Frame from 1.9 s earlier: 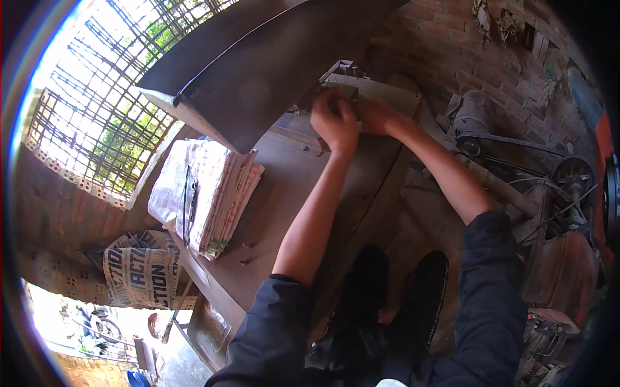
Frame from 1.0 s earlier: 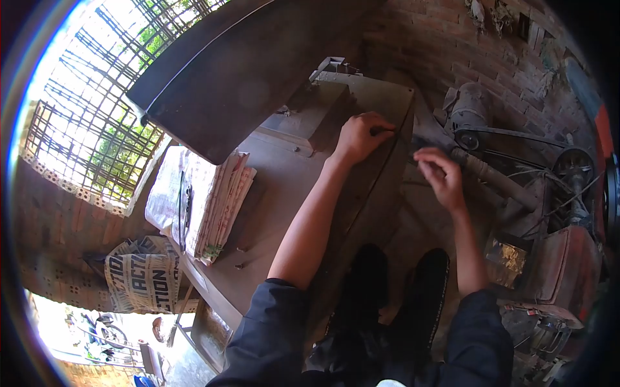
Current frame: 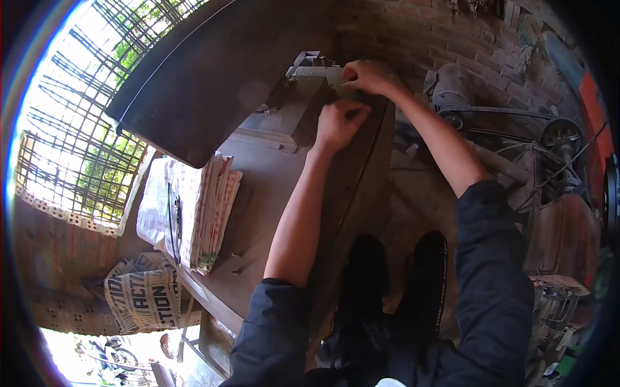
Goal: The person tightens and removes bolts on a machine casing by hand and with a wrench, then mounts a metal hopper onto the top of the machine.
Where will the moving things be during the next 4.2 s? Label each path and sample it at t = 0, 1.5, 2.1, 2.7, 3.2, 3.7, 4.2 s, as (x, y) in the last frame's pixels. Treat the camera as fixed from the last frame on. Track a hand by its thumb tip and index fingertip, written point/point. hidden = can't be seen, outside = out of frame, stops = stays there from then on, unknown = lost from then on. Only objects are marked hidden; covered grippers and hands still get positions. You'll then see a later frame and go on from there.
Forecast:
small metal wrench: hidden (399, 128) (388, 100) hidden hidden (380, 140) (399, 115)
left hand: (367, 114)/(367, 110) (372, 118)/(372, 111) (377, 118)/(364, 115) (350, 88)/(339, 99) (314, 75)/(314, 88) (366, 110)/(367, 103) (375, 119)/(368, 115)
right hand: (342, 87)/(345, 76) (418, 137)/(410, 125) (393, 79)/(399, 78) (343, 89)/(344, 77) (328, 123)/(321, 118) (388, 162)/(378, 151) (416, 114)/(411, 108)

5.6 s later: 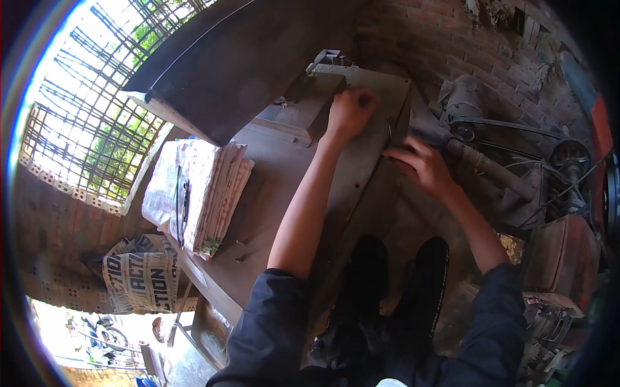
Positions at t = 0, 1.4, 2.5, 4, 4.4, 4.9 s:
small metal wrench: (390, 137) hidden (413, 135) (390, 95) stops
left hand: (376, 99)/(371, 98) (335, 78)/(341, 76) (389, 122)/(391, 114) (365, 97)/(366, 103) (371, 100)/(370, 106) (371, 105)/(372, 106)
right hand: (398, 162)/(392, 151) (340, 104)/(346, 96) (430, 157)/(418, 142) (387, 75)/(388, 82) stops

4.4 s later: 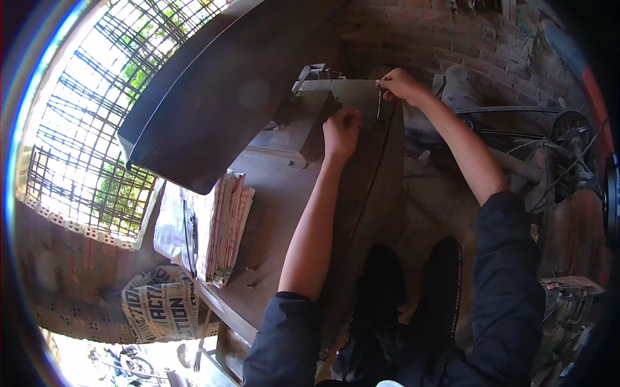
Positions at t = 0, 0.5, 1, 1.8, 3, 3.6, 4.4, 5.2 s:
small metal wrench: (379, 102) (379, 101) (367, 96) hidden (391, 109) hidden hidden (404, 127)
left hand: (359, 111)/(359, 117) (360, 116)/(361, 117) (369, 119)/(364, 118) (313, 101)/(315, 101) (368, 120)/(367, 118) (327, 105)/(327, 104) (312, 95)/(312, 93) (381, 128)/(376, 122)
right hand: (375, 81)/(377, 89) (375, 83)/(377, 90) (360, 83)/(361, 91) (343, 130)/(343, 129) (401, 94)/(401, 87) (326, 111)/(329, 119) (339, 166)/(356, 157) (417, 130)/(420, 127)

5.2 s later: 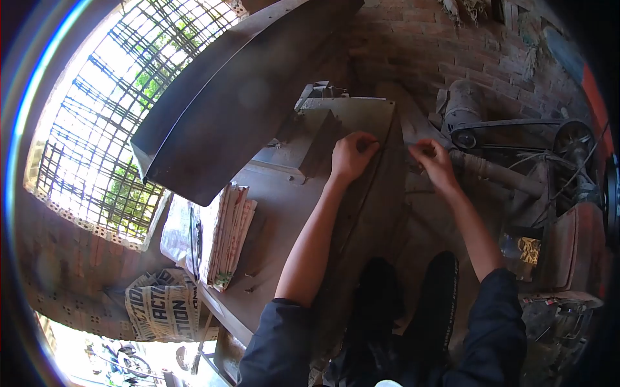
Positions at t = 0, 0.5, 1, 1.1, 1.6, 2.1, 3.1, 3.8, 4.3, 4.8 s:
small metal wrench: (399, 145) (391, 126) (375, 125) (374, 124) (376, 118) (375, 121) hidden (396, 158) (398, 134) (365, 120)
left hand: (376, 146)/(372, 141) (365, 140)/(367, 135) (352, 132)/(356, 128) (356, 133)/(358, 129) (362, 139)/(364, 135) (365, 137)/(365, 132) (315, 107)/(318, 102) (374, 147)/(374, 139) (375, 142)/(368, 139) (339, 121)/(345, 129)
right hand: (412, 148)/(416, 144) (392, 112)/(393, 113) (367, 113)/(370, 113) (363, 112)/(366, 112) (369, 108)/(371, 109) (365, 112)/(370, 113) (334, 167)/(335, 158) (407, 177)/(401, 169) (408, 112)/(407, 113) (350, 104)/(358, 110)

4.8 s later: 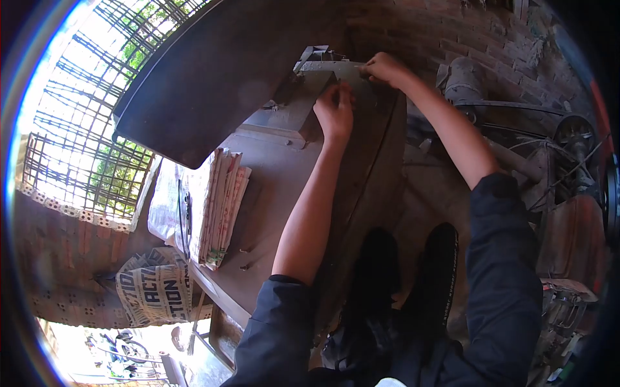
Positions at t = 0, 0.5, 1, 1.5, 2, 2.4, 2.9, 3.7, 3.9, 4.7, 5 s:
small metal wrench: (369, 85) (377, 103) (387, 130) (404, 100) (365, 82) (376, 98) (393, 128) (396, 90) (383, 82) (389, 110) (391, 124)
left hand: (345, 82)/(351, 92) (314, 69)/(321, 75) (352, 78)/(358, 84) (385, 108)/(381, 100) (372, 93)/(360, 98) (320, 69)/(320, 81) (373, 95)/(368, 94) (386, 105)/(377, 103) (379, 99)/(370, 98) (341, 79)/(344, 83) (374, 103)/(374, 97)
right hand: (354, 68)/(362, 74) (336, 119)/(339, 116) (393, 161)/(390, 151) (423, 89)/(422, 80) (352, 69)/(352, 71) (324, 126)/(332, 117) (399, 160)/(400, 153) (408, 73)/(404, 70) (381, 66)/(376, 64) (368, 161)/(367, 153) (403, 156)/(400, 155)

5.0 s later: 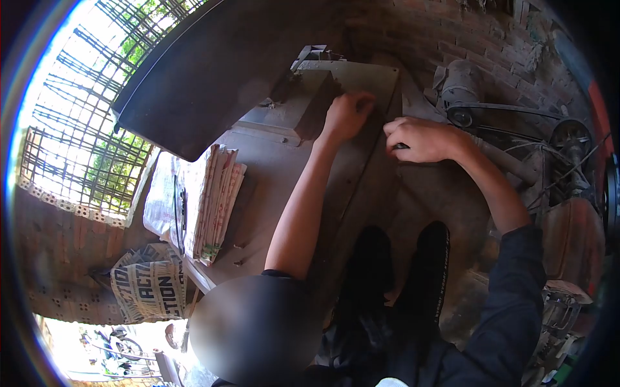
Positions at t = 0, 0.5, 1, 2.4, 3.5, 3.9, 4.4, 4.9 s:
small metal wrench: (386, 124) (397, 111) (399, 105) (436, 285) (410, 310) (405, 305) (391, 308) (374, 315)
small metal bolt: hidden hidden hidden hidden (273, 212) (267, 234) stops
left hand: (369, 103)/(370, 97) (378, 116)/(380, 105) (377, 112)/(373, 105) (318, 112)/(325, 105) (264, 214)/(276, 204) outside unknown
right hand: (397, 155)/(394, 154) (409, 128)/(412, 126) (415, 108)/(409, 101) (441, 276)/(435, 276) (410, 323)/(405, 322) (409, 311)/(405, 315) (395, 311)/(393, 315) (382, 318)/(380, 322)

